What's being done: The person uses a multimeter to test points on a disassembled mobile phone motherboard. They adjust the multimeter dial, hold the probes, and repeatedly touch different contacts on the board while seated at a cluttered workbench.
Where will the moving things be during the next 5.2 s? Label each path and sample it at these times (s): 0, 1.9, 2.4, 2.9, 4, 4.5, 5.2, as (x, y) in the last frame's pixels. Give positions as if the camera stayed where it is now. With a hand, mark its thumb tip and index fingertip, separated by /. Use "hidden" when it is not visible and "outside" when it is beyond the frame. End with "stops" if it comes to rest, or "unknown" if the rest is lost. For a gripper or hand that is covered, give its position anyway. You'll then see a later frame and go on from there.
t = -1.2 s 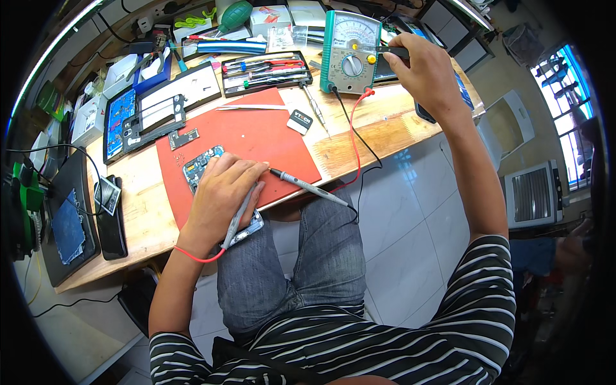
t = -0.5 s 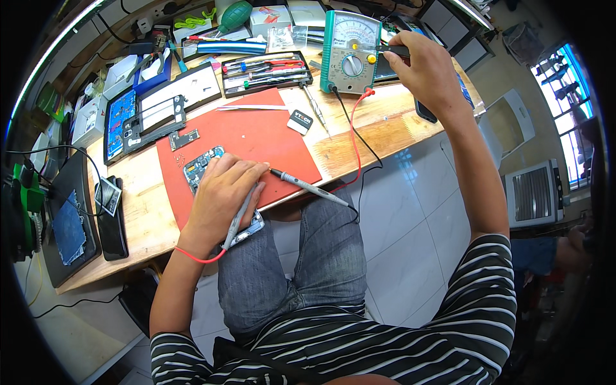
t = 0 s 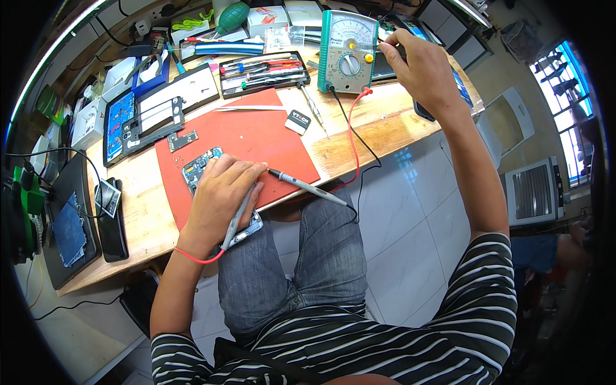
grey test probe with black lead: (307, 187) (307, 187) (307, 187) (307, 187) (298, 183) (316, 166) (325, 171)
dark-handled utility knife: (398, 50) (401, 44) (401, 45) (402, 46) (318, 164) (326, 155) (346, 159)
right hand: (385, 50)/(393, 47) (386, 43)/(389, 28) (387, 44)/(389, 16) (385, 44)/(390, 18) (300, 179)/(314, 167) (311, 165)/(317, 157) (319, 170)/(326, 162)

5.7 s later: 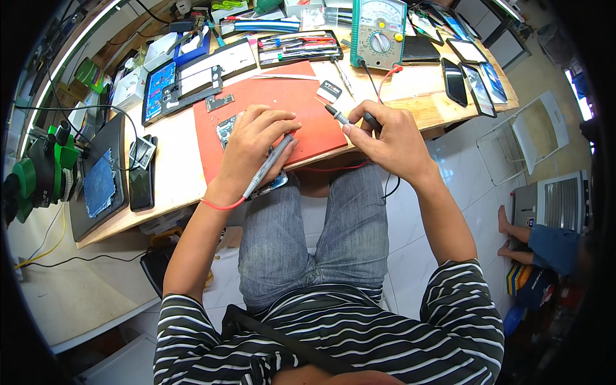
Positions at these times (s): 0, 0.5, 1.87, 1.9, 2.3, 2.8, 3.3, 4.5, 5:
grey test probe with red lead: (269, 165) (270, 166) (270, 165) (270, 164) (271, 164) (275, 168) (278, 170) (286, 173) (285, 174)
grey test probe with black lead: (353, 128) (348, 134) (336, 141) (337, 140) (337, 147) (338, 147) (346, 139) (350, 127) (350, 127)
dark-handled utility knife: (372, 121) (364, 126) (346, 130) (345, 131) (342, 136) (343, 138) (368, 121) (428, 39) (419, 36)
left hand: (291, 140)/(296, 125) (295, 144)/(298, 128) (296, 146)/(302, 130) (296, 147)/(302, 130) (296, 146)/(302, 130) (299, 146)/(305, 133) (296, 150)/(303, 137) (297, 146)/(309, 134) (298, 148)/(309, 135)
right hand: (348, 129)/(355, 124) (345, 134)/(352, 130) (333, 139)/(341, 135) (333, 139)/(340, 135) (332, 144)/(339, 139) (331, 146)/(338, 141) (350, 122)/(363, 127) (416, 34)/(419, 32) (411, 34)/(414, 30)

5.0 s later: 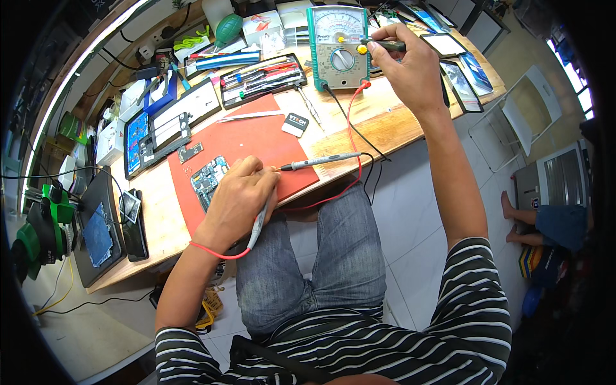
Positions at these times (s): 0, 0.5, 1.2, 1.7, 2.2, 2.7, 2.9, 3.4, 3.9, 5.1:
grey test probe with red lead: (261, 218) (260, 219) (255, 219) (257, 262) (307, 278) (334, 264) (321, 250) (308, 240) (289, 229) (300, 234)
grey test probe with black lead: (320, 161) (320, 161) (317, 166) (315, 227) (355, 232) (382, 227) (353, 227) (320, 211) (293, 206) (304, 205)
dark-handled utility knife: (382, 45) (381, 44) (325, 156) (343, 218) (364, 239) (391, 233) (362, 229) (343, 207) (419, 68) (394, 42)
left hand: (270, 190)/(278, 176) (270, 189)/(277, 176) (268, 187)/(273, 173) (287, 224)/(281, 205) (313, 275)/(306, 215) (343, 269)/(330, 234) (343, 246)/(350, 234) (311, 224)/(326, 216) (296, 209)/(296, 188) (312, 211)/(288, 181)
right hand: (371, 45)/(376, 39) (369, 44)/(375, 38) (315, 174)/(323, 161) (315, 228)/(323, 222) (336, 233)/(332, 238) (360, 230)/(356, 231) (330, 226)/(335, 222) (317, 220)/(324, 196) (435, 51)/(408, 64) (371, 36)/(374, 34)

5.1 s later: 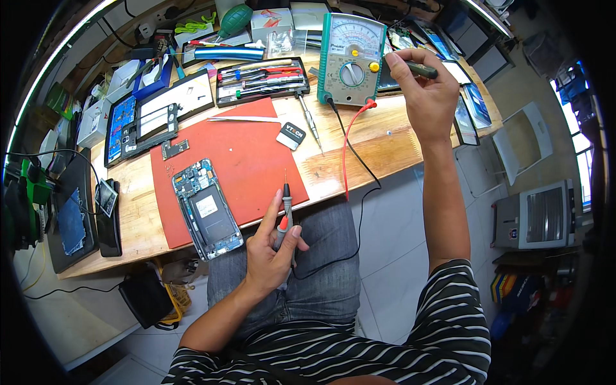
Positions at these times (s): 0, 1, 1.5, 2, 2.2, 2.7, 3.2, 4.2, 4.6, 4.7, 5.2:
dark-handled utility knife: (412, 67) (396, 62) (392, 63) stops
right hand: (390, 56)/(393, 54) (377, 55)/(385, 55) (371, 59)/(380, 57) (374, 60)/(379, 54) stops

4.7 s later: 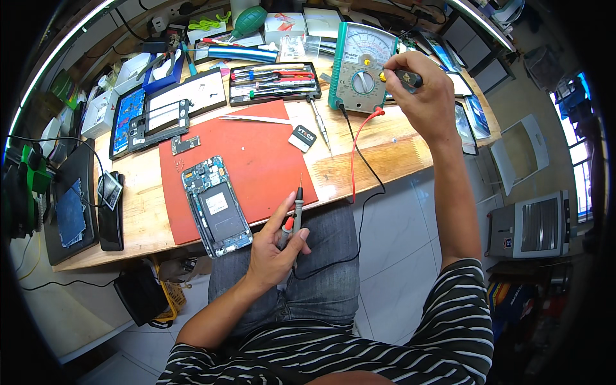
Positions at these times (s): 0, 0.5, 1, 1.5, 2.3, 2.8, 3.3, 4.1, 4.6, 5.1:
grey test probe with red lead: (284, 250) (284, 250) (284, 250) (283, 252) (299, 263) (304, 250) (301, 253) (268, 242) stops
grey test probe with black lead: (297, 224) (298, 224) (297, 224) (297, 225) (317, 248) (403, 225) (388, 200) (346, 204) (342, 212) (340, 215)
dark-handled utility knife: (402, 75) (402, 74) (403, 75) (413, 75) (271, 103) stops
left hand: (304, 233)/(288, 193) (304, 234)/(289, 194) (303, 235)/(290, 195) (304, 235)/(289, 195) (321, 252)/(323, 233) (318, 236)/(307, 227) (297, 239)/(295, 225) (283, 228)/(278, 207) stops
right hand: (389, 73)/(391, 67) (389, 72)/(391, 67) (389, 73)/(391, 66) (387, 72)/(390, 64) (317, 244)/(312, 227) (407, 227)/(412, 187) (384, 207)/(360, 176) (320, 190)/(330, 191) (316, 199)/(327, 201) (316, 204)/(327, 204)

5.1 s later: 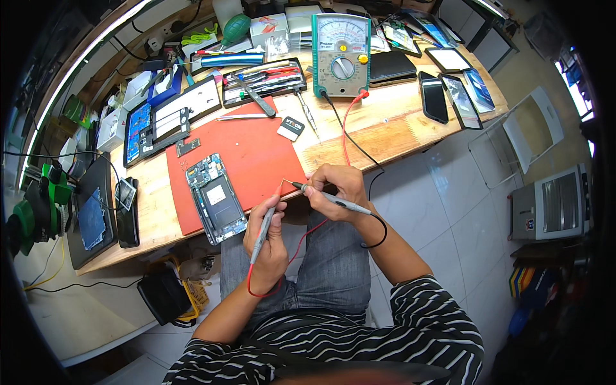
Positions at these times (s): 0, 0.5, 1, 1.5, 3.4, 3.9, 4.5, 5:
grey test probe with red lead: (264, 229) (264, 229) (264, 230) (263, 230) (262, 230) (276, 238) (295, 229) (293, 233)
grey test probe with black lead: (333, 198) (333, 199) (333, 201) (332, 201) (356, 184) (392, 146) (345, 202) (341, 198)
right hand: (308, 189)/(320, 189) (308, 189)/(319, 190) (308, 191)/(319, 191) (308, 191)/(319, 192) (329, 163)/(330, 157) (374, 129)/(371, 105) (326, 193)/(329, 187) (357, 164)/(351, 151)

